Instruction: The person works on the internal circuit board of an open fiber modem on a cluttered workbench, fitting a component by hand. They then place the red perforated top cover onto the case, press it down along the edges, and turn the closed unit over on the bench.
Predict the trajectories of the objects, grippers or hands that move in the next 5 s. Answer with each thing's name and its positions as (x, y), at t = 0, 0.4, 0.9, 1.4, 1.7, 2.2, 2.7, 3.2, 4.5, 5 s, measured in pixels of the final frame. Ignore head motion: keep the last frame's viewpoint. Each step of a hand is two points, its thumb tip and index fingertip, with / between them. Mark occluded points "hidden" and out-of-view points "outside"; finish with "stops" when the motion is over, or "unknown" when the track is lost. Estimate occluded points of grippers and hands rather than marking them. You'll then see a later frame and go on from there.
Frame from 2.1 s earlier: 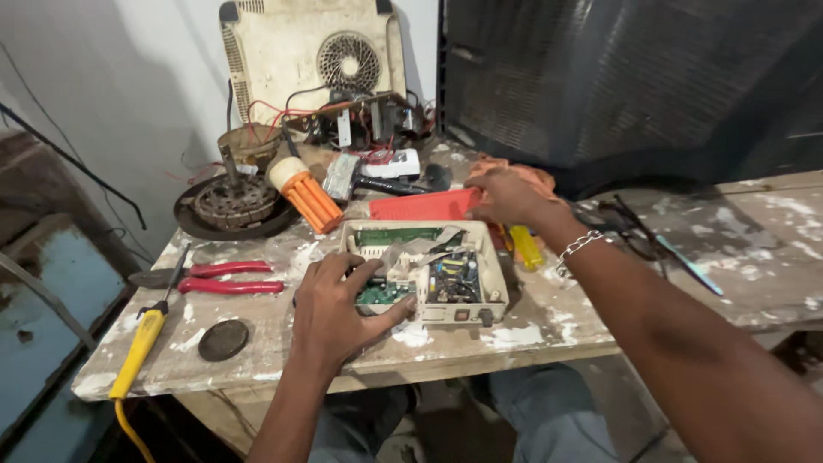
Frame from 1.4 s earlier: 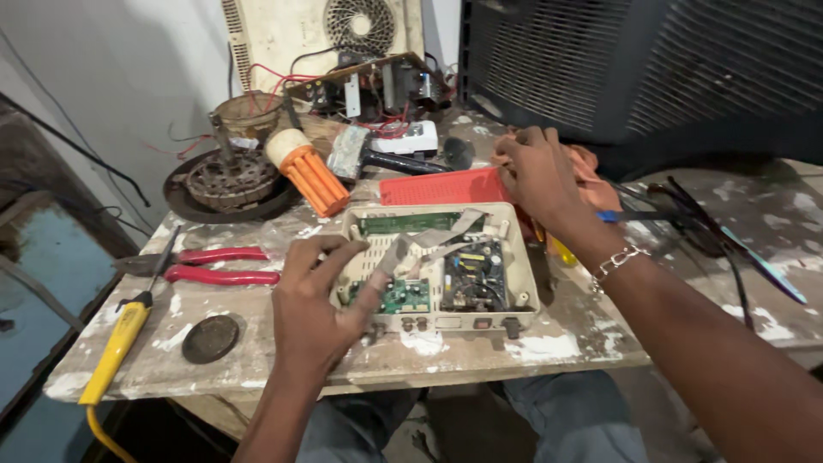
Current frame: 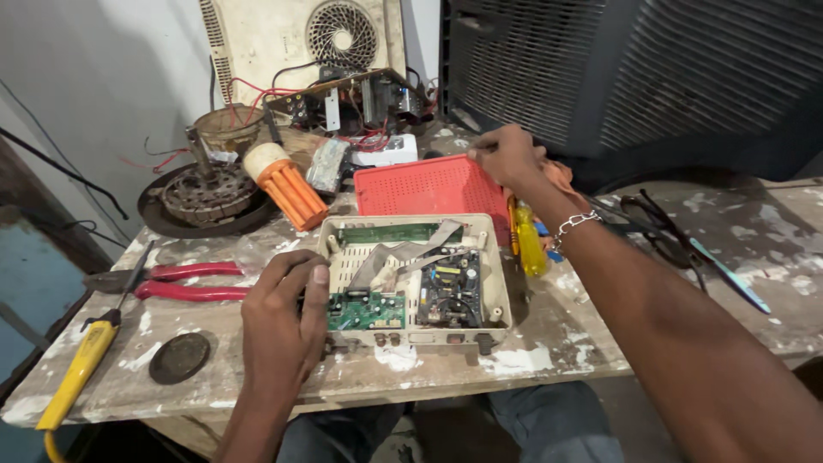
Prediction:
red perforated modem cover: (431, 190) (431, 179) (433, 150) (414, 191) stops
left hand: (320, 268)/(322, 260) (328, 270)/(325, 280) (333, 277)/(320, 290) (324, 284)/(309, 284) (280, 291)/(269, 275) outside unknown
right hand: (471, 154)/(473, 145) (473, 130)/(475, 125) (504, 114)/(504, 108) (503, 135)/(495, 127) (379, 164)/(374, 145) outside unknown

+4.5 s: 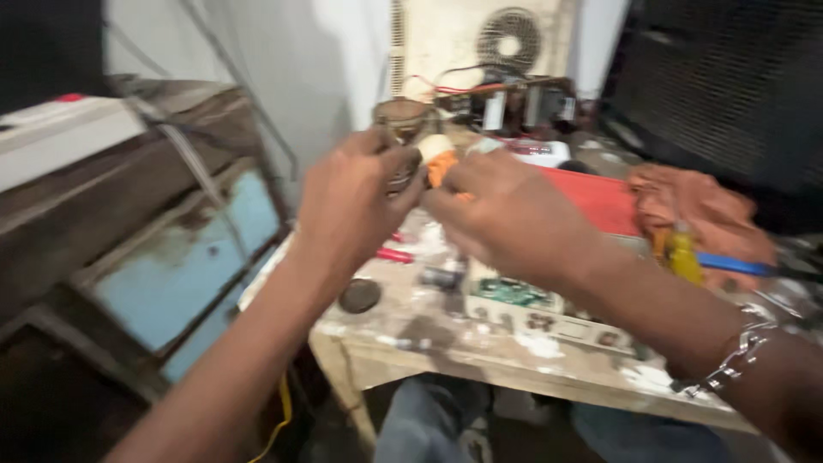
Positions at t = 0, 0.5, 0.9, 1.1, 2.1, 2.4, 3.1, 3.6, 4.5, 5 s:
red perforated modem cover: (594, 202) (594, 202) (594, 202) (587, 194) (652, 121) (681, 77) (761, 60) (713, 89) (672, 115) (640, 98)
left hand: (418, 181)/(412, 161) (569, 262)/(566, 236) (554, 256)/(556, 226) (547, 248)/(547, 218) (535, 246)/(527, 224) (531, 248)/(523, 223) (697, 198)/(624, 131) (553, 108)/(568, 122) (574, 182)/(532, 94) (524, 203)/(493, 150)
right hand: (447, 228)/(434, 201) (660, 213)/(658, 197) (639, 206)/(651, 184) (632, 209)/(645, 200) (719, 144)/(709, 147) (713, 150)/(712, 152) (616, 204)/(632, 184) (795, 113)/(803, 87) (714, 134)/(680, 139) (696, 127)/(670, 131)

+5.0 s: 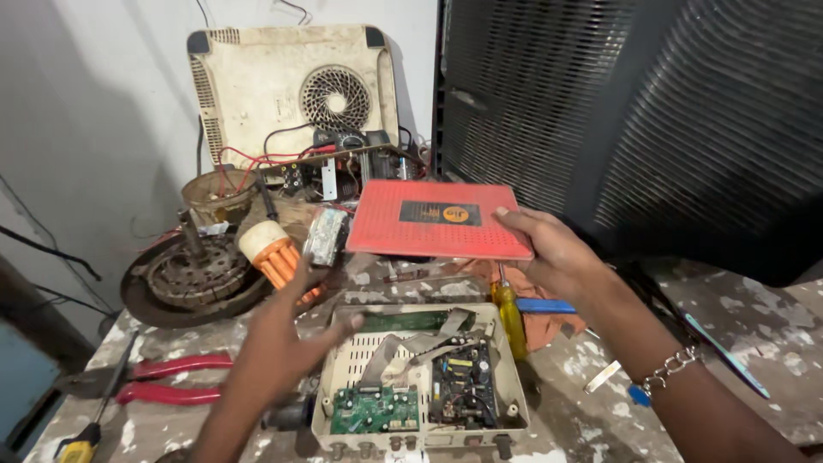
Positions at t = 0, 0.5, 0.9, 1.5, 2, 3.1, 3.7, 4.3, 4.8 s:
red perforated modem cover: (437, 219) (447, 215) (437, 211) (449, 202) (455, 209) (471, 218) (477, 227) (461, 212) (451, 241)
left hand: (354, 325)/(312, 261) (382, 281)/(371, 267) (406, 256)/(380, 243) (384, 255)/(372, 251) (382, 267)/(368, 263) (374, 227)/(365, 235) (362, 260)/(355, 248) (347, 252)/(342, 244) (346, 282)/(345, 272)
right hand: (503, 211)/(484, 211) (505, 203)/(486, 207) (498, 190)/(481, 196) (510, 184)/(492, 189) (521, 197)/(501, 200) (533, 208)/(513, 212) (539, 212)/(519, 215) (524, 211)/(506, 201) (508, 233)/(496, 226)

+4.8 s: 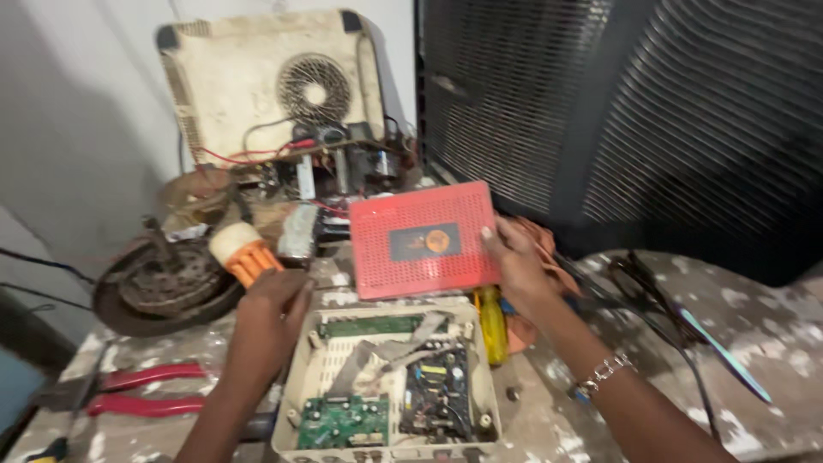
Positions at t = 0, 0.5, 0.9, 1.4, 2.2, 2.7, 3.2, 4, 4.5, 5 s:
red perforated modem cover: (424, 240) (422, 247) (420, 248) (428, 231) (324, 318) (323, 362) (309, 357) (280, 397) (300, 411) (288, 383)
left hand: (306, 290)/(305, 280) (310, 303)/(310, 295) (275, 369)/(292, 350) (201, 393)/(217, 380) (229, 408)/(160, 370) (204, 413)/(190, 403) (211, 423)/(196, 415) (175, 419)/(152, 403) (179, 424)/(137, 415) (173, 427)/(127, 416)
right hand: (484, 231)/(472, 222) (482, 237)/(471, 232) (480, 238)/(473, 244) (495, 232)/(483, 230) (421, 305)/(398, 288) (434, 335)/(406, 321) (426, 375)/(420, 331) outside/(358, 446) outside (418, 368)/(439, 283)

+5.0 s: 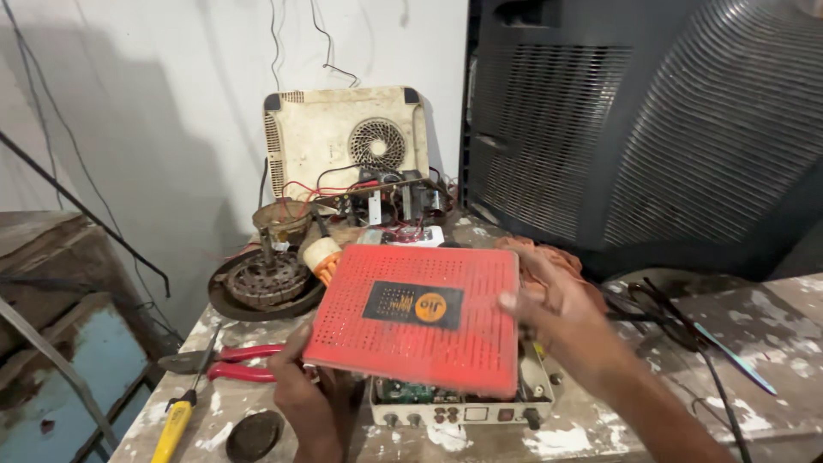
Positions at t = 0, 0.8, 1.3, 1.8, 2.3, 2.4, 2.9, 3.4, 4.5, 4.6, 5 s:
red perforated modem cover: (417, 313) (476, 347) (469, 352) (464, 356) (472, 328) (466, 319) (482, 267) (475, 281) (465, 344) stops
left hand: (332, 343)/(302, 333) (384, 376)/(379, 339) (381, 357)/(387, 337) (382, 354)/(387, 339) (396, 315)/(383, 301) (394, 298)/(382, 290) (498, 270)/(433, 242) (471, 375)/(460, 223) (421, 415)/(477, 298) (423, 413)/(477, 293) (429, 409)/(474, 295)
right hand: (512, 294)/(516, 254) (540, 326)/(527, 316) (526, 328)/(538, 323) (519, 331)/(536, 338) (541, 307)/(541, 292) (545, 312)/(542, 298) (514, 341)/(520, 310) (543, 329)/(540, 306) (547, 419)/(518, 299) (544, 407)/(518, 294) (543, 403)/(517, 303)

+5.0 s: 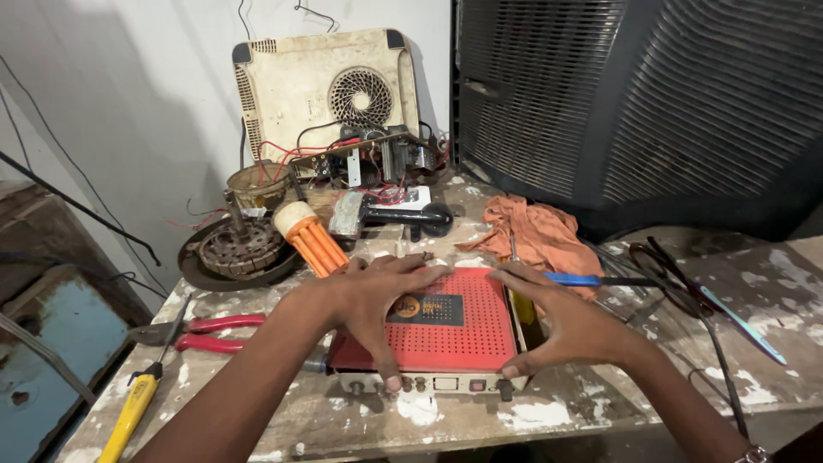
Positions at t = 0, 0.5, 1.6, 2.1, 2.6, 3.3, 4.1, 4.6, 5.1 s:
left hand: (379, 390)/(441, 262) (391, 378)/(450, 264) (398, 370)/(449, 263) (407, 371)/(455, 258) (357, 375)/(360, 243) (346, 378)/(339, 285) (340, 344)/(344, 325) (345, 344)/(347, 325) (338, 363)/(343, 346)
right hand: (509, 382)/(490, 271) (509, 351)/(502, 261) (505, 306)/(492, 253) (509, 311)/(497, 260) (515, 304)/(509, 263) (506, 362)/(494, 275) (495, 358)/(485, 281) (510, 397)/(482, 297) (505, 390)/(481, 291)

